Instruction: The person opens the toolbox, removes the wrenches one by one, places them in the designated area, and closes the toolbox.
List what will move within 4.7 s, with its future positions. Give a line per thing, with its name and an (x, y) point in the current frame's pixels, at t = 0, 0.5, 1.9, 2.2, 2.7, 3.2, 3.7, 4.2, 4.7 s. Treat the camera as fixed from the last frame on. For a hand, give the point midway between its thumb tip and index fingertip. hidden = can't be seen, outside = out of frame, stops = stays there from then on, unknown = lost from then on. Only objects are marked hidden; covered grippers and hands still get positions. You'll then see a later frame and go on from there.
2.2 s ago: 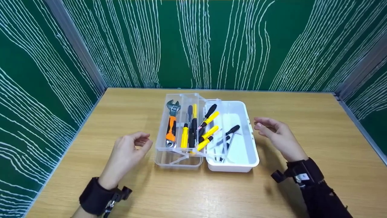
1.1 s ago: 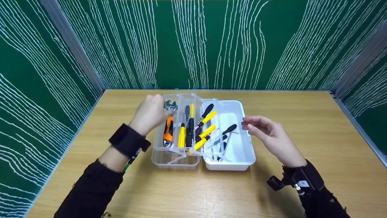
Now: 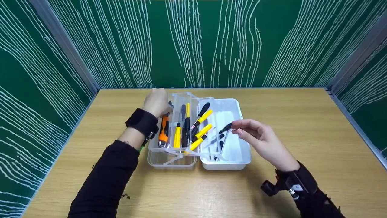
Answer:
adjustable wrench with orange and black handle: (165, 123) (165, 123) (159, 120) (160, 119) (162, 115) (162, 111) (163, 110) (171, 109) (189, 116)
left hand: (177, 106) (177, 106) (174, 105) (174, 103) (174, 96) (172, 92) (171, 89) (177, 89) (195, 95)
right hand: (241, 127) (240, 129) (240, 129) (240, 130) (239, 130) (239, 130) (238, 131) stops

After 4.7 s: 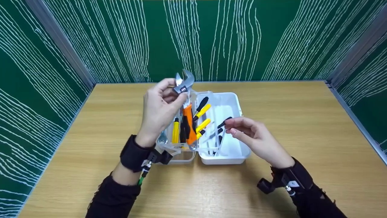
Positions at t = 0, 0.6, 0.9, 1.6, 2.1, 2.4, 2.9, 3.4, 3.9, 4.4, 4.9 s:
adjustable wrench with orange and black handle: (187, 110) (210, 120) (217, 124) (221, 129) (220, 130) (220, 130) (223, 128) (233, 119) (245, 115) (255, 114) (262, 116)
left hand: (193, 88) (216, 98) (223, 102) (227, 107) (225, 108) (225, 107) (224, 109) (228, 111) (233, 116) (238, 123) (242, 126)
right hand: (236, 128) (230, 131) (228, 134) (226, 139) (226, 141) (226, 140) (229, 138) (237, 127) (249, 122) (259, 120) (266, 122)

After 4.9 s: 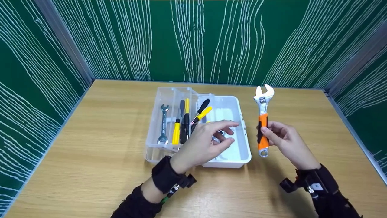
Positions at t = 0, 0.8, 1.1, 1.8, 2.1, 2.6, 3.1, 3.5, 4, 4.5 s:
adjustable wrench with orange and black handle: (263, 121) (270, 128) (274, 133) (275, 139) (274, 140) (273, 142) (269, 142) stops
left hand: (244, 131) (249, 136) (250, 140) (254, 146) (256, 148) (259, 151) (261, 156) (263, 160) stops
right hand: (267, 127) (275, 133) (278, 136) (279, 141) (278, 141) (279, 142) (277, 143) stops

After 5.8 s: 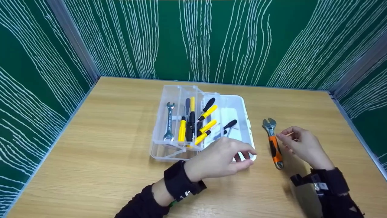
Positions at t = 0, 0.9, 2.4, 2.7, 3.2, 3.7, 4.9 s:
left hand: (263, 158) (242, 137) (236, 130) (234, 129) (226, 123) (214, 116) (185, 102)
right hand: (286, 134) (266, 130) (243, 127) (241, 129) (236, 133) (231, 137) (224, 143)

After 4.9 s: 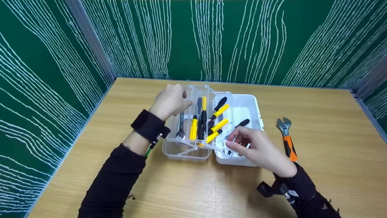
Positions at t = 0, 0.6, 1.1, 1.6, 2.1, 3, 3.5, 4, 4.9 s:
silver double open-ended wrench: (181, 121) (181, 121) (181, 121) (182, 120) (182, 120) (180, 119) (179, 118) (176, 117) (181, 112)
left hand: (197, 101) (192, 102) (191, 101) (191, 102) (192, 102) (192, 103) (192, 105) (192, 102) (197, 92)
right hand: (235, 143) (232, 145) (231, 147) (228, 148) (227, 147) (224, 142) (225, 140) (225, 135) (227, 131)

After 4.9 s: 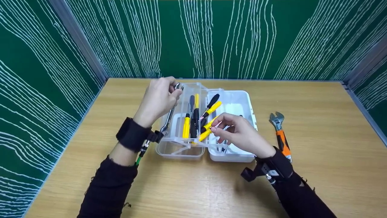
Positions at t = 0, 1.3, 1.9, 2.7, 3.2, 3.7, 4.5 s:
silver double open-ended wrench: (171, 111) (185, 107) (196, 109) (209, 113) (214, 116) stops
left hand: (188, 90) (193, 85) (203, 89) (217, 93) (223, 97) stops
right hand: (219, 128) (225, 123) (225, 122) (218, 124) (216, 126) (219, 127) (224, 126)

